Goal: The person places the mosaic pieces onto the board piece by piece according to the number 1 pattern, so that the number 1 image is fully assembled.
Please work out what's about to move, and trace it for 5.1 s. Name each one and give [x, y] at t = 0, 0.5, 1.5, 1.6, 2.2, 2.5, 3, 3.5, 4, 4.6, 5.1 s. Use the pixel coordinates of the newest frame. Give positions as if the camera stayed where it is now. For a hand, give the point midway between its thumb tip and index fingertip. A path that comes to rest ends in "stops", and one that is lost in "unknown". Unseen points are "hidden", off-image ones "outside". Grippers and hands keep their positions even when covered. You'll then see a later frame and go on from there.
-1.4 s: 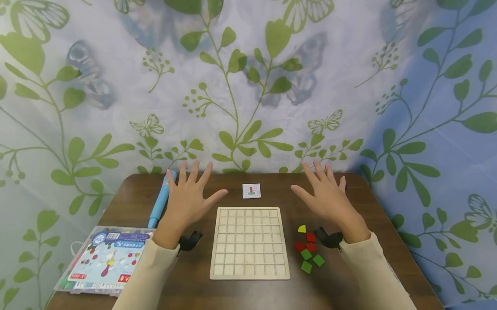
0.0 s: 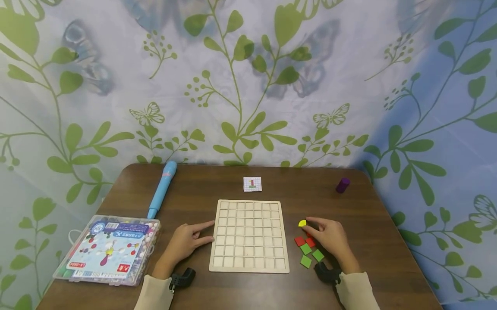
yellow quarter-circle mosaic piece: [302, 223] [303, 223] [303, 223] [303, 222] [294, 216] [284, 210] [260, 204] [243, 206] [241, 210] stops
right hand: [308, 224] [308, 224] [309, 224] [309, 224] [300, 218] [289, 213] [264, 206] [248, 207] [245, 211] stops

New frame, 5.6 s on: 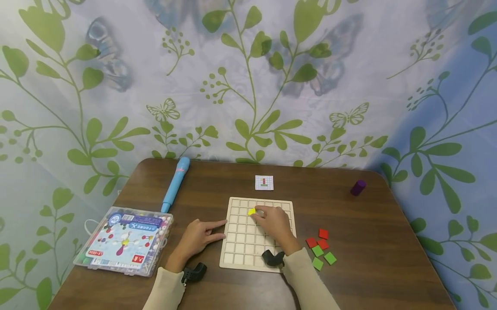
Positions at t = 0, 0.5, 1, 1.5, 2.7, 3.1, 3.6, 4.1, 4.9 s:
right hand: [255, 212] [256, 212] [268, 206] [306, 214] [333, 236] stops

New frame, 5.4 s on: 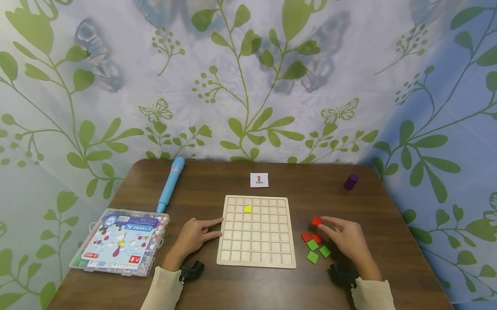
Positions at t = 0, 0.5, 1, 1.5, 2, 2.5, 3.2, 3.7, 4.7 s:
red square mosaic piece: [316, 221] [304, 211] [277, 203] [265, 200] [258, 206] stops
right hand: [324, 224] [311, 215] [283, 205] [270, 202] [264, 208] stops

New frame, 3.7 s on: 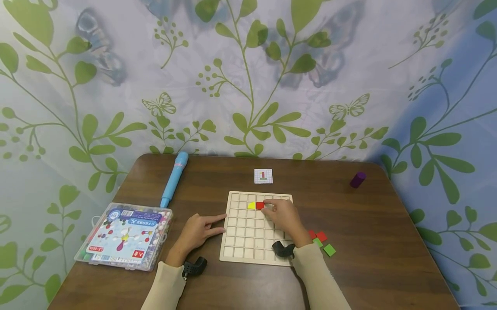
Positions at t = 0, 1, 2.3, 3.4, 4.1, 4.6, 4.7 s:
right hand: [265, 207] [265, 207] [309, 220] [329, 236] stops

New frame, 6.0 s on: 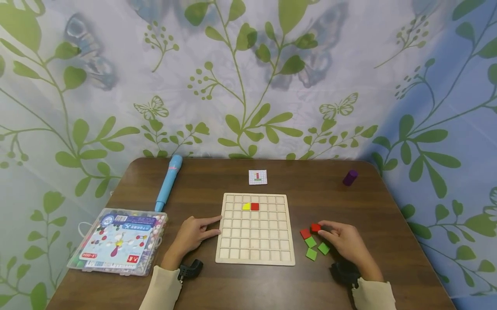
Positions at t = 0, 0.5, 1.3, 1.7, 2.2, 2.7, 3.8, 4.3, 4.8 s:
red square mosaic piece: [315, 227] [303, 218] [263, 207] [257, 211] [255, 214] stops
right hand: [322, 229] [308, 220] [269, 208] [262, 212] stops

